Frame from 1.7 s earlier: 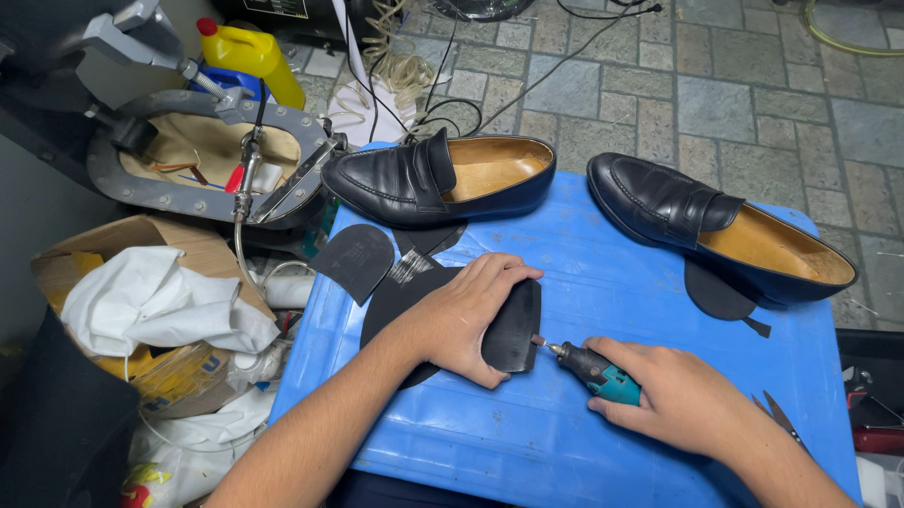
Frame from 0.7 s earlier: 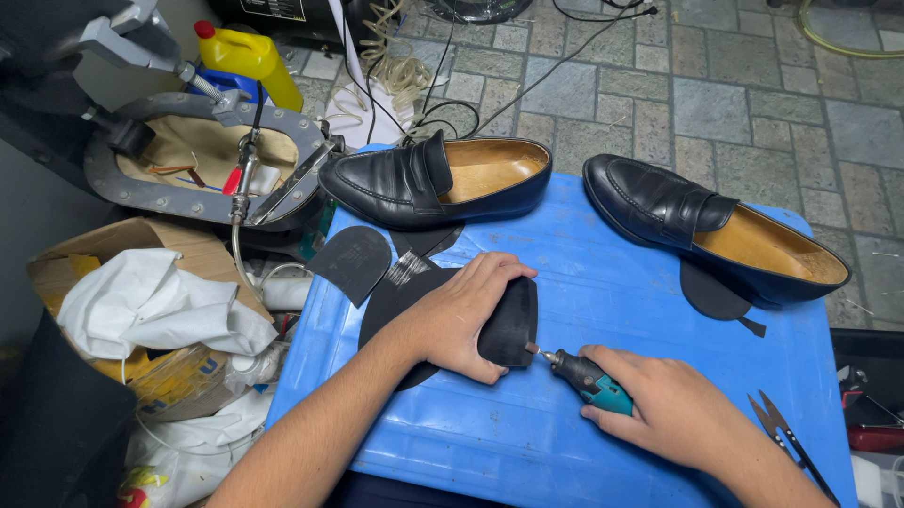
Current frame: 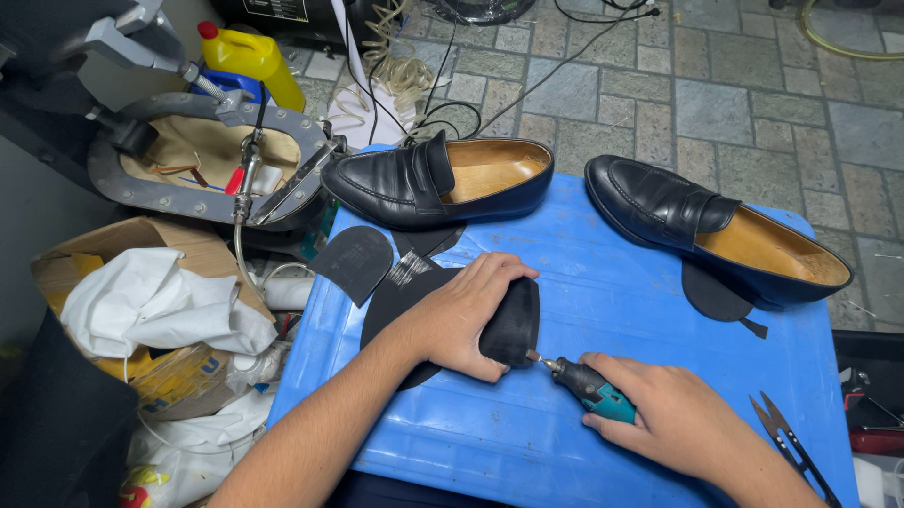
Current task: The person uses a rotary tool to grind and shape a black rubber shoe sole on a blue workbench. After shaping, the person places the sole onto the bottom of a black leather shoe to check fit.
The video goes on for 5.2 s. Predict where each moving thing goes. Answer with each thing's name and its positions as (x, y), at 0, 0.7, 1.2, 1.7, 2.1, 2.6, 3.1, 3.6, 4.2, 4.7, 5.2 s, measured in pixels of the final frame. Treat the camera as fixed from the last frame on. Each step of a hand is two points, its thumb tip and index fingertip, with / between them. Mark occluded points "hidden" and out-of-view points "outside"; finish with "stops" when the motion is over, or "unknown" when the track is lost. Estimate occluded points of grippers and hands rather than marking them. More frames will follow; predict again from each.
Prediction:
teal and black rotary tool: (595, 391) (598, 388) (596, 383) (596, 398) (603, 376) (599, 380) (600, 395) (612, 368) (606, 360) (602, 382) (608, 376)
black rubber half sole: (490, 320) (491, 321) (492, 319) (492, 320) (492, 321) (492, 320) (492, 320) (496, 331) (495, 336) (495, 333) (476, 348)
left hand: (496, 374)/(533, 272) (496, 376)/(532, 273) (497, 374)/(533, 271) (497, 374)/(532, 274) (495, 374)/(534, 274) (499, 373)/(533, 274) (496, 375)/(533, 274) (500, 389)/(534, 289) (495, 393)/(536, 302) (502, 393)/(536, 293) (535, 321)/(535, 322)
right hand: (582, 425)/(576, 360) (587, 422)/(576, 355) (584, 417)/(580, 359) (584, 432)/(573, 365) (585, 408)/(587, 349) (584, 412)/(581, 348) (587, 430)/(575, 363) (599, 397)/(600, 336) (597, 388)/(594, 325) (597, 413)/(587, 353) (594, 404)/(595, 339)

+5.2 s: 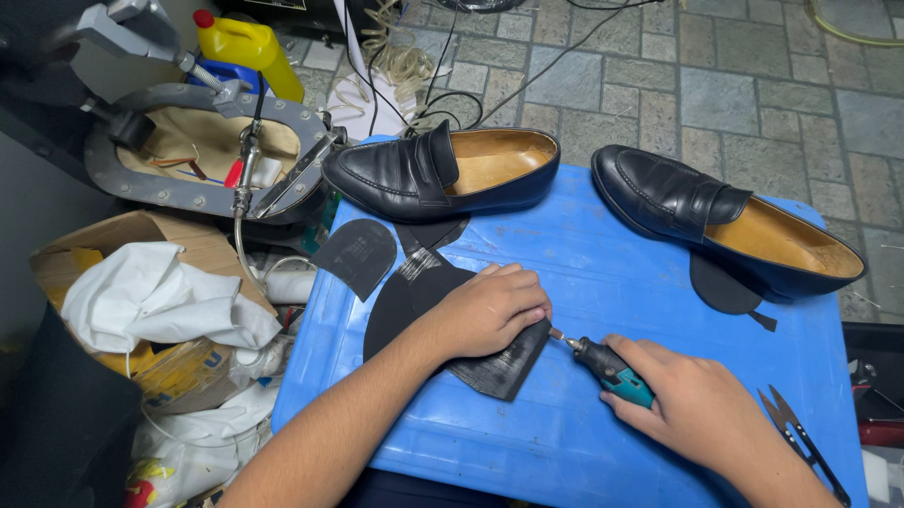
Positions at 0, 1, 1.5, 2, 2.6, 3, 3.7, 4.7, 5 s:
teal and black rotary tool: (616, 374) (607, 378) (606, 379) (601, 389) (606, 379) (600, 386) (600, 390) (601, 396) (601, 398)
left hand: (542, 318)/(542, 319) (543, 312)/(540, 321) (541, 313)/(540, 321) (541, 312)/(540, 319) (542, 305)/(544, 314) (540, 305)/(541, 312) (538, 303)/(539, 308) (536, 298)/(537, 307) (536, 296)/(538, 305)
right hand: (602, 402)/(603, 336) (595, 403)/(593, 339) (596, 405)/(593, 341) (598, 419)/(588, 356) (591, 408)/(593, 345) (595, 415)/(588, 349) (599, 421)/(589, 358) stops

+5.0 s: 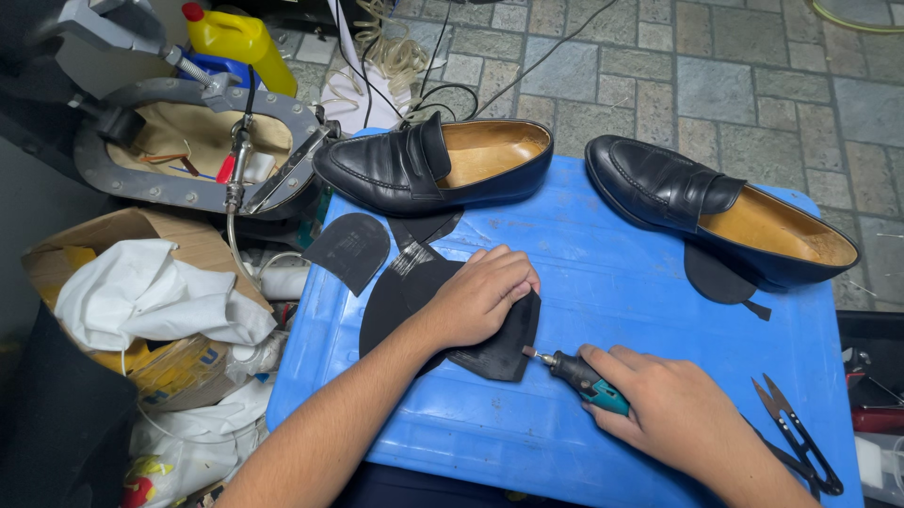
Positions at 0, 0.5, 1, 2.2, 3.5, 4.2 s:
teal and black rotary tool: (595, 387) (596, 373) (594, 375) (596, 384) (594, 394) (605, 414)
right hand: (591, 416)/(581, 352) (582, 402)/(582, 338) (583, 406)/(579, 341) (587, 413)/(580, 352) (596, 421)/(574, 360) (595, 441)/(575, 386)

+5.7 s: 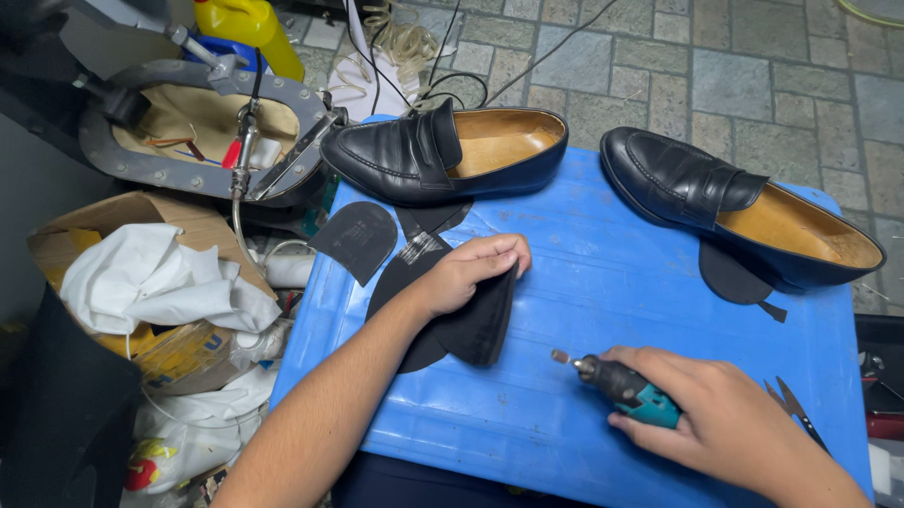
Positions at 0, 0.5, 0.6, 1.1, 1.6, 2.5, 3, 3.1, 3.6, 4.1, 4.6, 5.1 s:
teal and black rotary tool: (634, 395) (688, 380) (677, 377) (633, 352) (651, 345) (665, 337) (662, 341) (660, 340) (666, 338) (664, 337) (676, 337) (633, 368)
black rubber half sole: (472, 316) (492, 309) (491, 308) (490, 309) (463, 268) (550, 261) (551, 260) (551, 261) (554, 260) (564, 294) (502, 329) (499, 336)
left hand: (517, 253)/(512, 278) (532, 337)/(527, 285) (535, 343)/(526, 284) (533, 272)/(527, 243) (507, 306)/(513, 272) (578, 309)/(590, 279) (582, 314)/(596, 289) (583, 312)/(597, 288) (582, 351)/(611, 305) (591, 312)/(611, 251) (551, 295)/(551, 293) (554, 308)/(554, 309)
right hand: (610, 425)/(602, 359) (641, 381)/(637, 339) (656, 357)/(615, 333) (635, 310)/(591, 300) (664, 306)/(615, 286) (698, 315)/(647, 278) (691, 315)/(639, 280) (688, 313)/(637, 281) (692, 306)/(640, 276) (690, 304)/(643, 272) (679, 303)/(650, 274) (607, 396)/(614, 333)

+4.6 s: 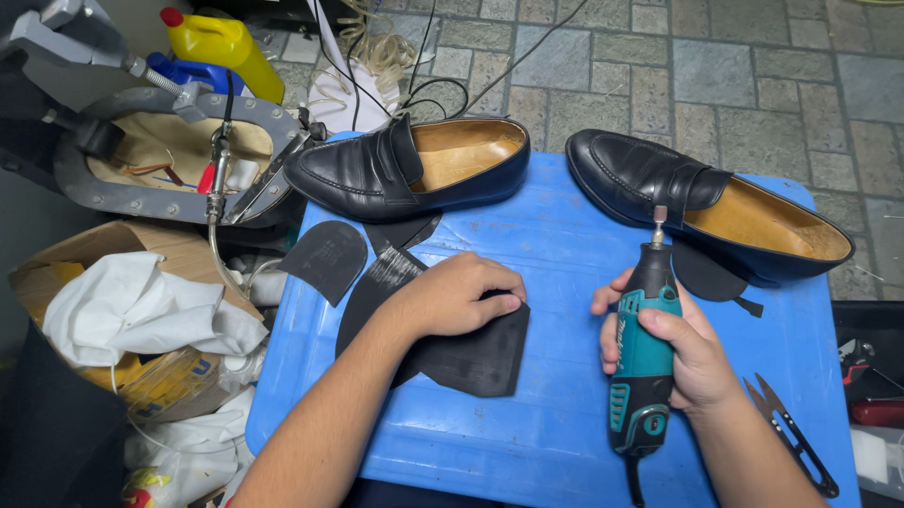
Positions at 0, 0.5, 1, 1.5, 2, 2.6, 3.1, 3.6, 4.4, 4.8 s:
teal and black rotary tool: (644, 346) (605, 378) (592, 376) (587, 384) (589, 377) (589, 374) (590, 372) (592, 369) (595, 366) (591, 376)
left hand: (520, 307)/(522, 304) (526, 318)/(527, 319) (529, 322)/(529, 325) stops
right hand: (644, 311)/(619, 281) (579, 407)/(586, 342) (570, 406)/(577, 344) (568, 416)/(569, 355) (570, 409)/(569, 349) (569, 405)/(569, 343) (570, 403)/(570, 343) (569, 400)/(575, 342) (574, 398)/(583, 343) (575, 407)/(577, 352)

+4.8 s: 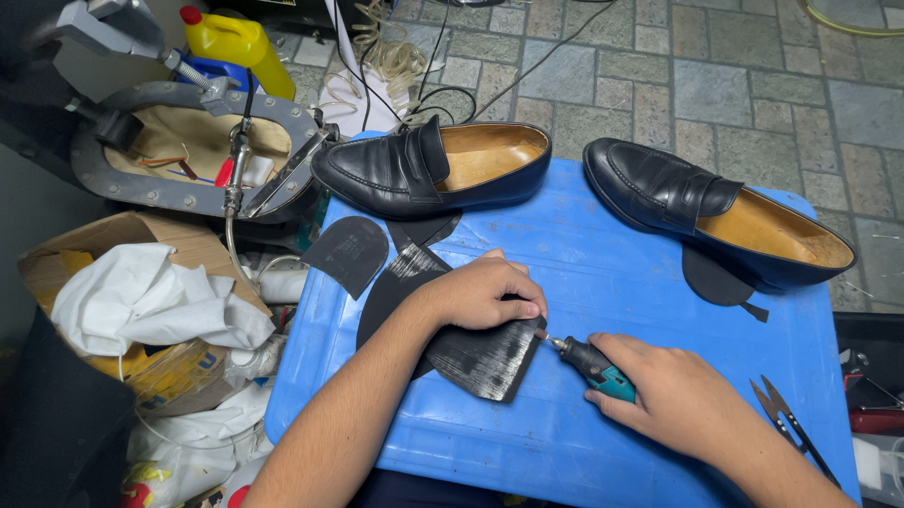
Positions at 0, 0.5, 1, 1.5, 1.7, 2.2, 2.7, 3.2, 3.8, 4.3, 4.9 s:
teal and black rotary tool: (600, 371) (603, 364) (602, 366) (592, 390) (593, 389) (593, 390) (597, 378) (589, 390) (581, 417) (640, 380) (617, 380)
black rubber half sole: (483, 346) (482, 345) (483, 345) (484, 345) (486, 345) (485, 344) (484, 343) (483, 342) (483, 342) (499, 333) (500, 330)
left hand: (540, 317)/(543, 320) (540, 315)/(545, 318) (540, 315)/(545, 318) (539, 317)/(542, 318) (539, 311)/(543, 313) (539, 307)/(543, 309) (538, 304)/(541, 308) (536, 305)/(542, 306) (535, 302)/(541, 303) (520, 373)/(531, 296) (497, 387)/(546, 283)
right hand: (586, 401)/(587, 348) (585, 393)/(594, 338) (587, 395)/(591, 335) (585, 418)/(578, 365) (580, 418)/(580, 365) (579, 422)/(582, 369) (578, 408)/(585, 356) (571, 421)/(573, 360) (569, 450)/(564, 397) (607, 411)/(612, 356) (598, 414)/(595, 348)

